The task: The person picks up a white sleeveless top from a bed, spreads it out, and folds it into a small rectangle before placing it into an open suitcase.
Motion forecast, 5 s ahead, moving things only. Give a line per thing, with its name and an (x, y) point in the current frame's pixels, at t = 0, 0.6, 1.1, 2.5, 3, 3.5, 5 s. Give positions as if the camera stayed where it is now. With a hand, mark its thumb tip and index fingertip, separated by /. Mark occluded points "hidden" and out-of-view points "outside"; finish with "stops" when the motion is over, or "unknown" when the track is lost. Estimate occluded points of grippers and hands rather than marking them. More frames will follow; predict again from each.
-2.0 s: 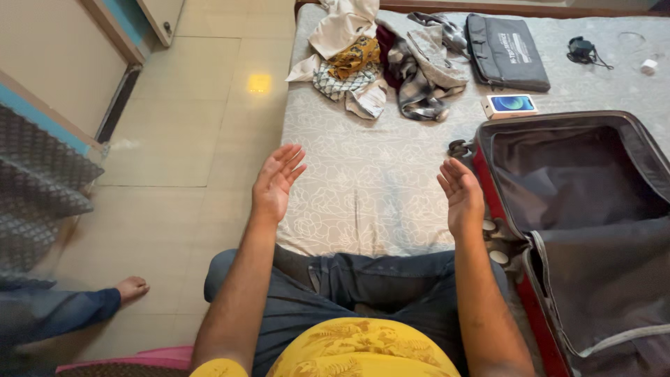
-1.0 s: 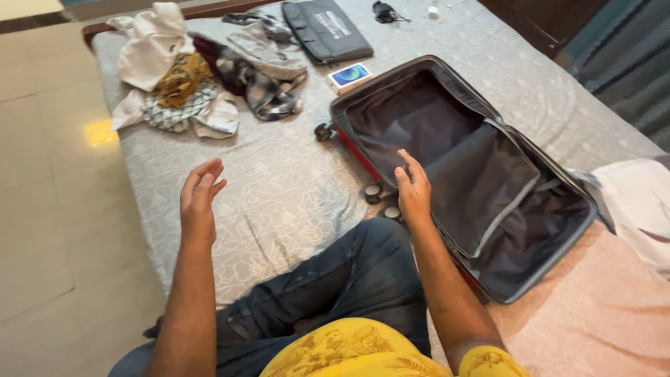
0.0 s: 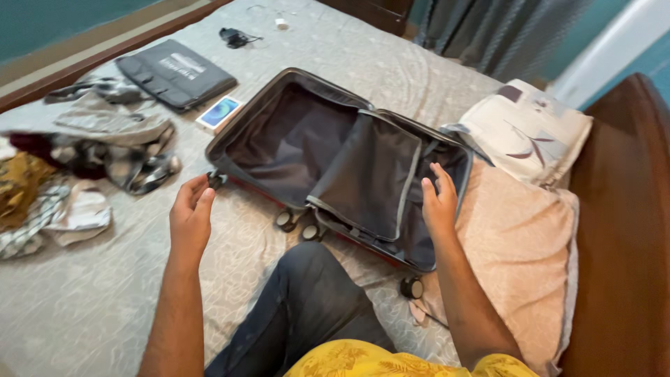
left hand: (209, 191)/(204, 178) (278, 167)/(271, 150) (293, 164)/(286, 148) (138, 235)/(122, 220) (54, 296)/(33, 284) outside outside
right hand: (426, 180)/(433, 164) (478, 191)/(489, 177) (485, 194)/(496, 183) (328, 184)/(335, 162) (281, 192)/(285, 171) (216, 196)/(214, 176) (11, 194)/outside

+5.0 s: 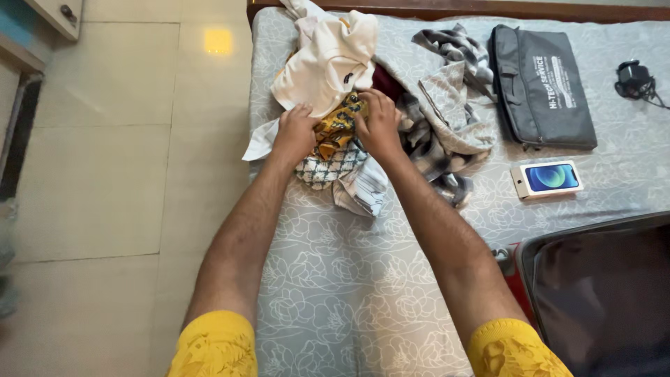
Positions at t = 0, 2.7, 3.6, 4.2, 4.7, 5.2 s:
white sleeveless top: (327, 63) (368, 374) outside outside outside (402, 355)
left hand: (309, 131)/(319, 120) (151, 201)/(171, 180) outside outside outside (234, 264)/(214, 221)
right hand: (358, 115)/(362, 96) (662, 283)/outside (591, 376)/(594, 363) (591, 354)/(566, 325) outside/(646, 355) (642, 263)/outside

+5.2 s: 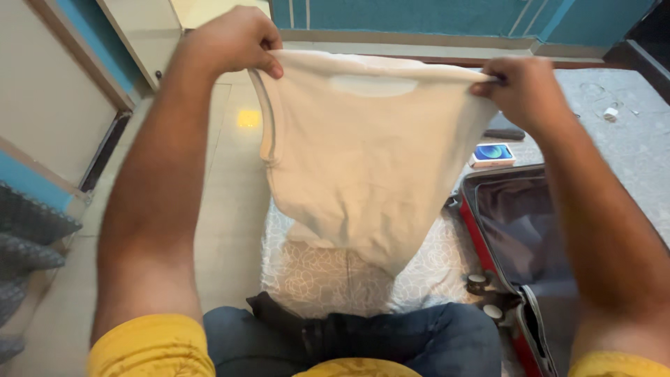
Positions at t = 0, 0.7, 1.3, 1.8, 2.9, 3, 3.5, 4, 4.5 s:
white sleeveless top: (361, 152) (361, 55) (341, 193) (341, 204) (340, 225) stops
left hand: (277, 78)/(271, 59) (292, 55)/(290, 54) (291, 267)/(289, 269) (288, 277)/(288, 279) (315, 298)/(308, 299) (322, 296)/(316, 296) (339, 281)/(340, 260) (330, 275)/(330, 251) (311, 265)/(294, 244)
right hand: (472, 87)/(484, 76) (478, 60)/(475, 52) (402, 270)/(395, 263) (401, 289)/(393, 284) (391, 303)/(387, 302) (384, 296)/(381, 294) (347, 280)/(346, 259) (357, 268)/(362, 248) (382, 263)/(398, 246)

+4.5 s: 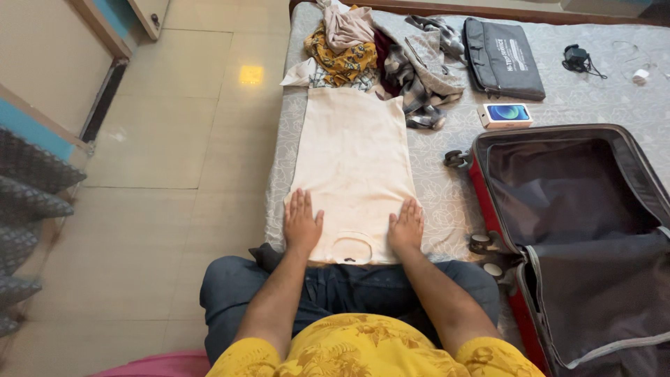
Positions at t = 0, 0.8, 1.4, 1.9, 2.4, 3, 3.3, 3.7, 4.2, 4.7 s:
left hand: (322, 212)/(307, 191) (302, 228)/(300, 211) (305, 239)/(301, 222) (336, 235)/(339, 217) (344, 214)/(346, 195) (334, 183)/(323, 159) (323, 178)/(310, 157) (313, 187)/(299, 166) (309, 205)/(292, 185) (303, 239)/(297, 210)
right hand: (391, 214)/(407, 199) (398, 243)/(419, 224) (404, 259)/(412, 253) (368, 234)/(373, 216) (348, 216)/(352, 195) (366, 183)/(375, 166) (384, 183)/(395, 167) (391, 193)/(406, 178) (391, 212)/(409, 194) (394, 251)/(410, 220)

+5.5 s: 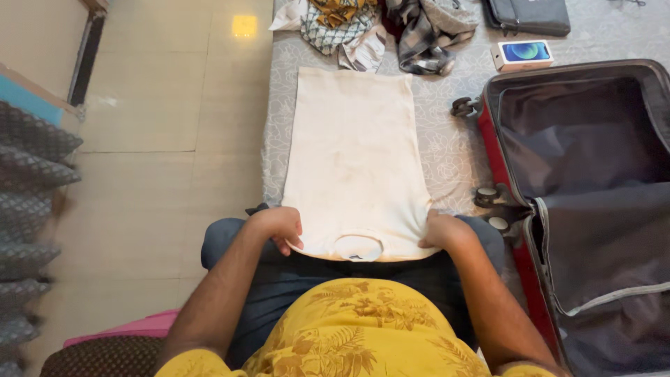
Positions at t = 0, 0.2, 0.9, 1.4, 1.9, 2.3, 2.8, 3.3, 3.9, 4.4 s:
left hand: (300, 246)/(299, 233) (305, 231)/(295, 216) (349, 180)/(347, 157) (348, 147)/(340, 123) (323, 141)/(312, 116) (314, 148)/(298, 125) (312, 161)/(293, 140) (300, 192)/(298, 159) (295, 205)/(299, 197) (333, 175)/(330, 163)
right hand: (421, 243)/(434, 214) (414, 225)/(434, 206) (354, 180)/(358, 158) (356, 147)/(363, 126) (391, 142)/(404, 123) (395, 147)/(412, 127) (396, 168)/(416, 146) (398, 198)/(415, 169) (410, 213)/(413, 189) (388, 182)/(394, 166)

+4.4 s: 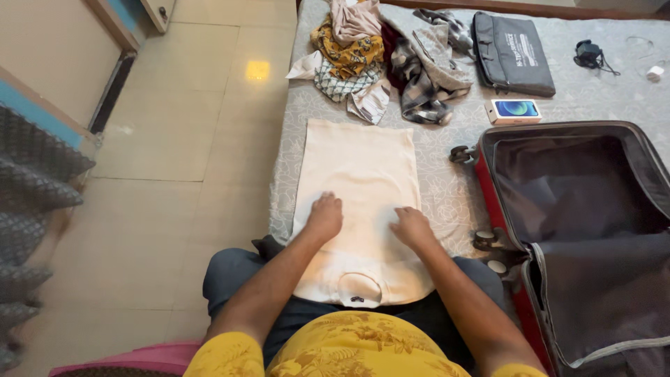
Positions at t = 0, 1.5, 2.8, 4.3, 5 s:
left hand: (340, 215)/(338, 204) (336, 165)/(329, 147) (321, 197)/(306, 180) (299, 238)/(306, 231) (317, 224)/(318, 217)
right hand: (391, 225)/(397, 210) (387, 170)/(398, 154) (400, 208)/(415, 188) (420, 252)/(419, 250) (407, 244)/(410, 240)

